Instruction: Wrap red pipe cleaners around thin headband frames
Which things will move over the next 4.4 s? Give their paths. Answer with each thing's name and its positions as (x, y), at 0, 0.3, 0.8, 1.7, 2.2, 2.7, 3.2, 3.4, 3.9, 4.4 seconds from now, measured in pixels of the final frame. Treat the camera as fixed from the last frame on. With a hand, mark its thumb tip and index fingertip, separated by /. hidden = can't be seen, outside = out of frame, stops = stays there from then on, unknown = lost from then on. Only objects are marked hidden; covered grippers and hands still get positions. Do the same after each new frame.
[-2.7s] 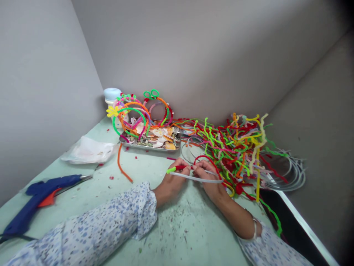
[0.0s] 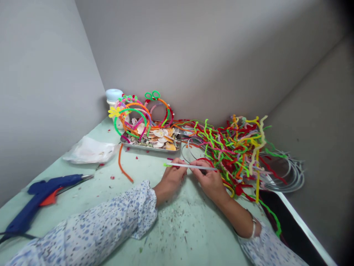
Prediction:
thin white headband frame with green tip: (192, 167) (192, 170) (193, 173) (197, 181) (198, 184) (198, 185) (198, 181) (195, 182) (189, 175) (183, 157)
red pipe cleaner: (191, 164) (189, 166) (187, 166) (182, 166) (182, 167) (182, 167) (182, 166) (180, 166) (182, 163) (180, 160)
left hand: (186, 166)/(185, 170) (187, 166)/(186, 171) (187, 165)/(186, 170) (187, 165)/(187, 169) (188, 166)/(187, 169) (189, 167)/(188, 171) (189, 166)/(189, 170) (189, 165)/(189, 168) (188, 161)/(188, 168) (183, 158)/(182, 165)
right hand: (193, 167)/(190, 166) (192, 167)/(190, 166) (192, 166)/(191, 167) (191, 166)/(190, 168) (192, 166)/(191, 169) (193, 167)/(191, 169) (192, 166)/(191, 169) (191, 167)/(189, 169) (196, 165)/(196, 162) (198, 162)/(193, 161)

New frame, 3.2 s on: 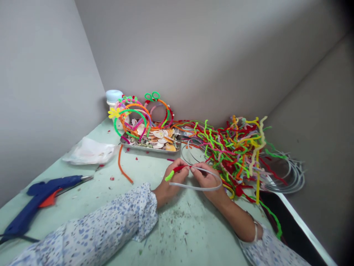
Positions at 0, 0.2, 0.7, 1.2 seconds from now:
thin white headband frame with green tip: (197, 183) (195, 183) (189, 176) (182, 157)
left hand: (189, 167)/(189, 171) (189, 166)/(189, 169) (188, 162)/(188, 169) (183, 159)/(182, 166)
right hand: (192, 167)/(191, 170) (191, 168)/(189, 170) (196, 166)/(196, 163) (198, 163)/(193, 162)

